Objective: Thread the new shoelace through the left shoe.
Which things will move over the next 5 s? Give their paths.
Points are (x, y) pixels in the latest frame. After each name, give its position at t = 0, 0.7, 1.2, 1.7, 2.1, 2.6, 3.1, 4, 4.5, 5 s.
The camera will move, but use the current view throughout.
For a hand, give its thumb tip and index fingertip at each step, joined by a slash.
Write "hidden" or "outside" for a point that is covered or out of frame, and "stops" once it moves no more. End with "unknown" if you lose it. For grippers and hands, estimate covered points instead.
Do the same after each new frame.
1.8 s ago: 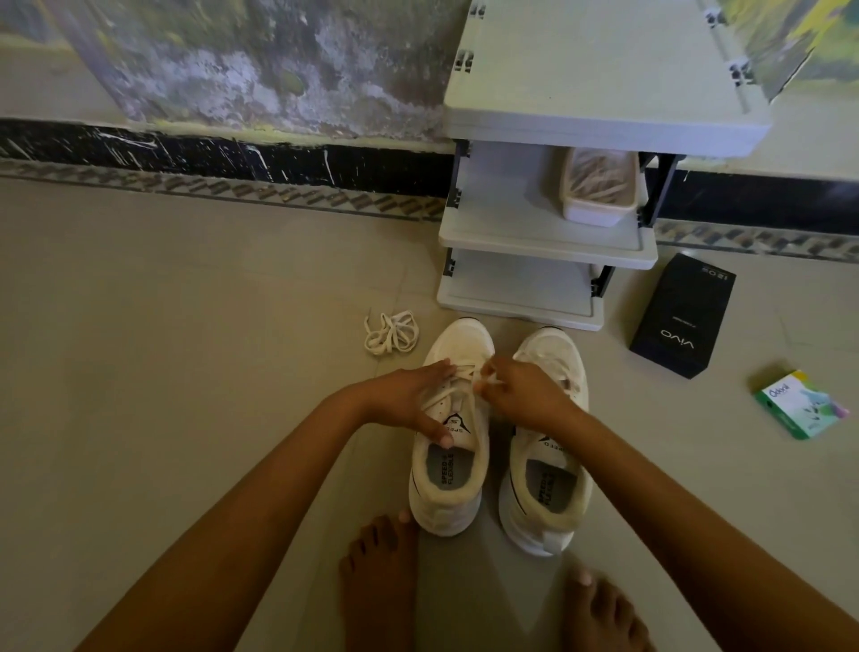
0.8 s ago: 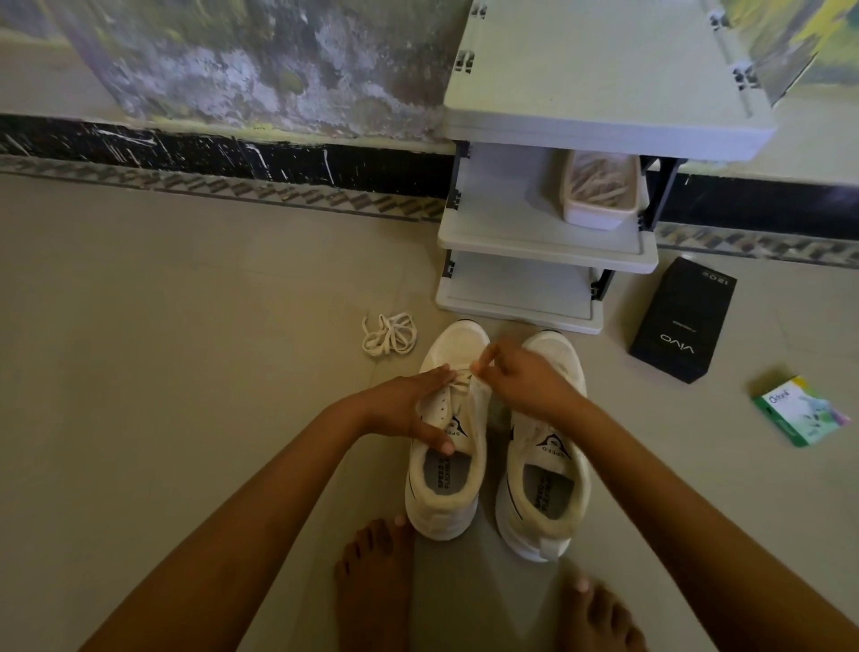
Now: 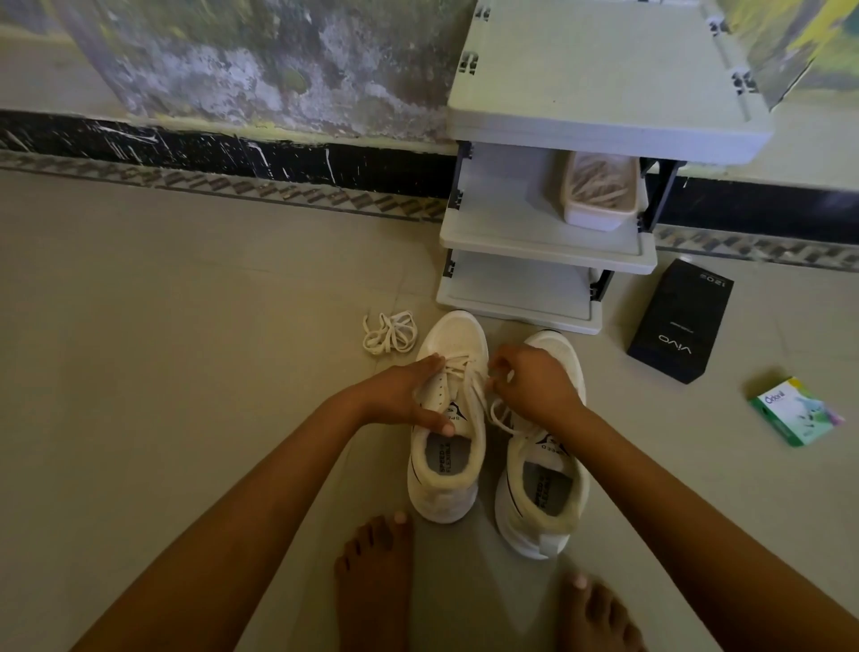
white shoelace: (483, 390) (501, 335) (483, 360) (479, 372) (454, 361) (448, 376) (443, 377) (448, 376) (452, 381) (441, 360)
left hand: (452, 425)/(440, 352) (489, 369)/(499, 335) (416, 346)/(422, 367) (406, 345)/(416, 347) (453, 354)/(454, 352) (428, 388)/(440, 379) (425, 393)/(443, 378) (424, 366)/(432, 370) (436, 381)/(431, 385) (426, 365)/(424, 336)
right hand: (490, 373)/(491, 366) (485, 253)/(477, 262) (541, 306)/(527, 311) (549, 347)/(543, 345) (456, 357)/(446, 353) (456, 380)/(456, 387) (445, 375)/(448, 377) (444, 391)/(459, 354) (443, 405)/(466, 354) (446, 403)/(467, 355)

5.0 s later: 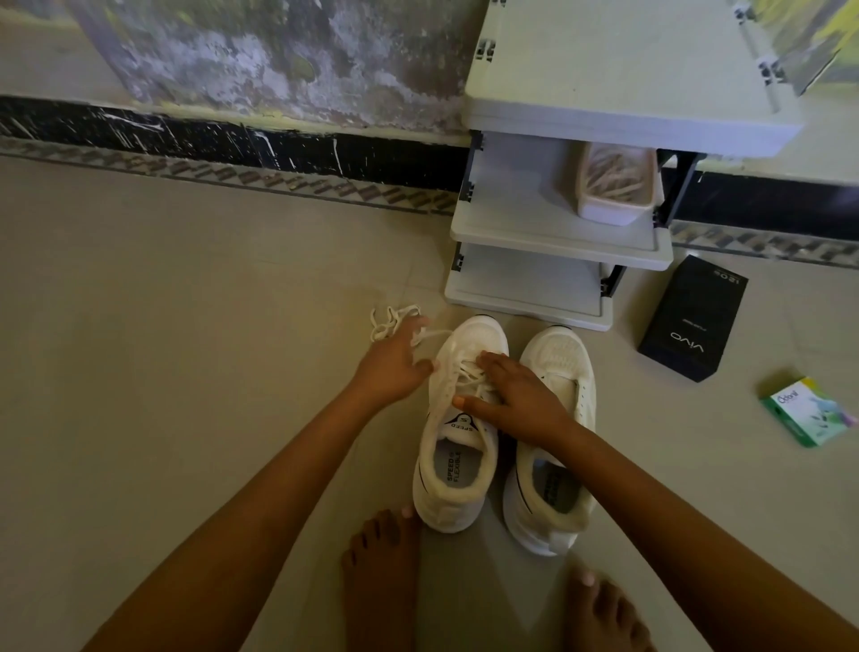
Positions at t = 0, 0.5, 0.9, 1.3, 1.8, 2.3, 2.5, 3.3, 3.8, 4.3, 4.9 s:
white shoelace: (451, 355) (443, 336) (453, 377) (451, 373) (457, 372) (455, 365) (451, 367) (488, 385) (489, 389) (484, 380) (479, 380)
left hand: (436, 359)/(434, 331) (426, 298)/(432, 306) (446, 378)/(448, 370) (436, 356)/(439, 360) (437, 350)/(447, 311) (466, 334)/(466, 317) (454, 344)/(461, 354) (477, 377)/(469, 377) (483, 377)/(475, 374) (475, 405)/(475, 363) (462, 428)/(456, 358)
right hand: (456, 398)/(476, 350) (455, 399)/(475, 350) (455, 400)/(475, 350) (447, 405)/(464, 350) (457, 388)/(474, 347) (454, 357)/(450, 363) (452, 366)/(459, 367) (502, 392)/(493, 394) (498, 390)/(492, 391) stops

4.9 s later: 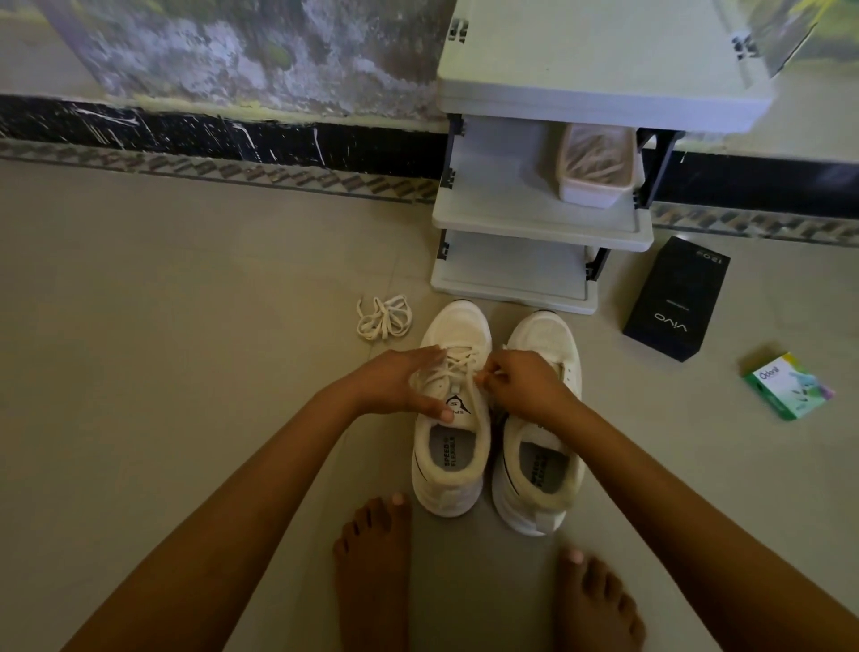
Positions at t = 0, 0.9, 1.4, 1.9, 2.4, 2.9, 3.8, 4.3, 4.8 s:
white shoelace: (464, 367) (480, 345) (471, 371) (475, 358) (483, 338) (459, 326) (441, 347) (452, 354) (450, 355)
left hand: (448, 414)/(442, 346) (450, 408)/(435, 342) (453, 405)/(431, 346) (446, 397)/(433, 367) (463, 332)/(472, 353) (447, 311)/(457, 333) (431, 348)/(431, 337) (448, 386)/(443, 355) (421, 372)/(438, 368)
right hand: (479, 372)/(484, 378) (483, 316)/(467, 333) (473, 356)/(492, 393) (475, 321)/(467, 337) (506, 261)/(492, 263) (504, 278)/(499, 285) (440, 346)/(435, 325) (461, 352)/(458, 351) (449, 358)/(449, 373)

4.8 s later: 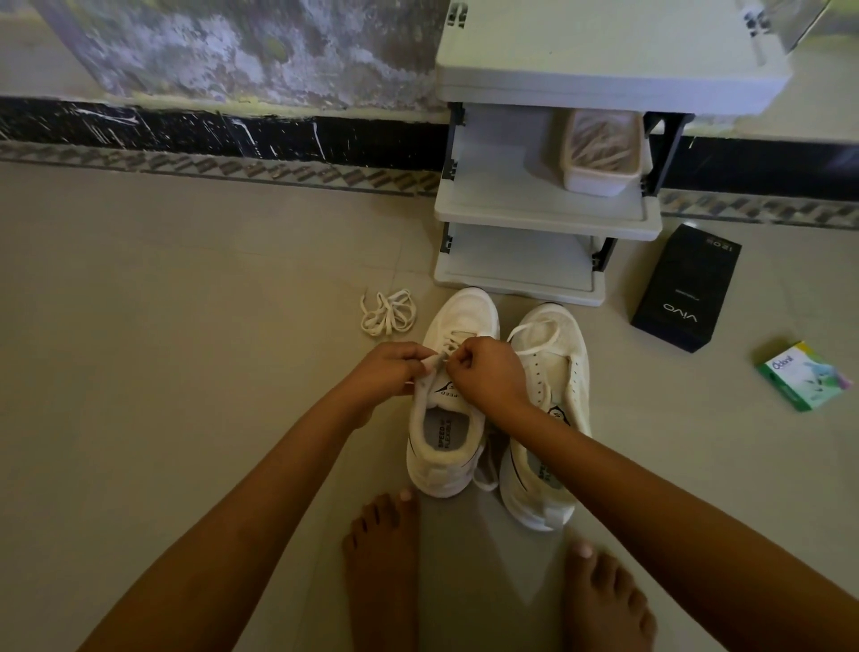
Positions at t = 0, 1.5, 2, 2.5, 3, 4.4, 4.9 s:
white shoelace: (455, 350) (455, 352) (429, 337) (445, 341) (457, 356) (438, 363) (459, 363)
left hand: (425, 368)/(443, 363) (440, 366)/(448, 362) (391, 274)/(404, 275) (415, 303)/(425, 312) (446, 356)/(442, 365) (408, 339)/(418, 343) (427, 348)/(446, 344)
right hand: (454, 354)/(454, 368) (459, 363)/(460, 375) (445, 380)/(462, 334) (444, 383)/(458, 326) (444, 398)/(460, 337) (446, 408)/(456, 343) (469, 389)/(488, 389)

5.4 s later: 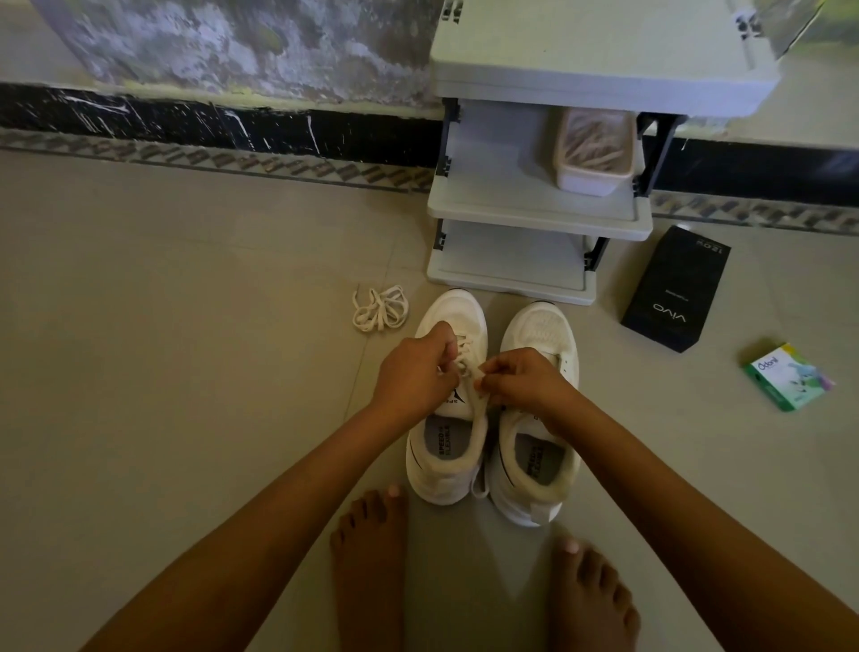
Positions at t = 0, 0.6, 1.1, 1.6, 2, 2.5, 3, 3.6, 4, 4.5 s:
white sneaker: (448, 399) (444, 397) (444, 396) (442, 395) (439, 395) (440, 395) (439, 394) (436, 392) stops
white shoelace: (464, 362) (465, 361) (465, 358) (470, 356) (459, 353) (454, 363) (465, 366) (464, 369) (464, 324) (461, 320)
left hand: (452, 367)/(450, 357) (455, 365)/(454, 359) (456, 360)/(452, 347) (446, 398)/(452, 347) (445, 399)/(440, 344) (449, 400)/(442, 345) (446, 397)/(434, 342) (438, 386)/(424, 353) (470, 340)/(476, 319) (384, 310)/(401, 327)
right hand: (479, 381)/(473, 378) (473, 385)/(464, 371) (472, 368)/(469, 368) (504, 290)/(497, 299) (463, 336)/(455, 347) (471, 367)/(475, 368) (471, 356)/(476, 369) (469, 345)/(467, 353) (477, 254)/(446, 246) (535, 272)/(534, 268)

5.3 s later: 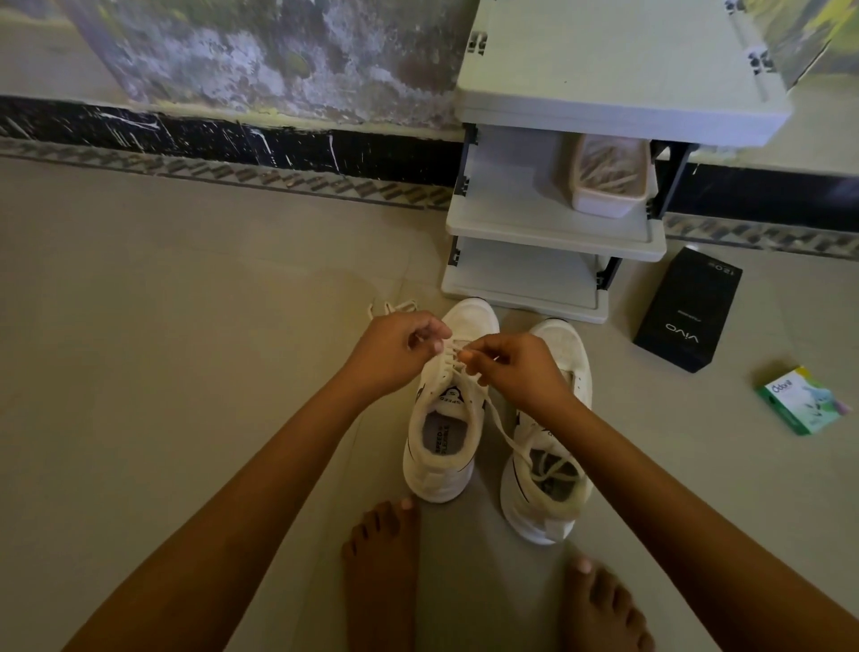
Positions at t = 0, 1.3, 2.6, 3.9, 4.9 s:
white shoelace: (458, 360) (459, 358) (417, 333) (454, 366) (465, 371)
left hand: (443, 343)/(449, 333) (431, 379)/(448, 376) (359, 245)/(358, 260) (420, 337)/(437, 349) (452, 400)/(454, 387)
right hand: (462, 350)/(456, 352) (448, 374)/(449, 382) (447, 391)/(466, 338) (465, 395)/(483, 383) (467, 389)/(474, 393)

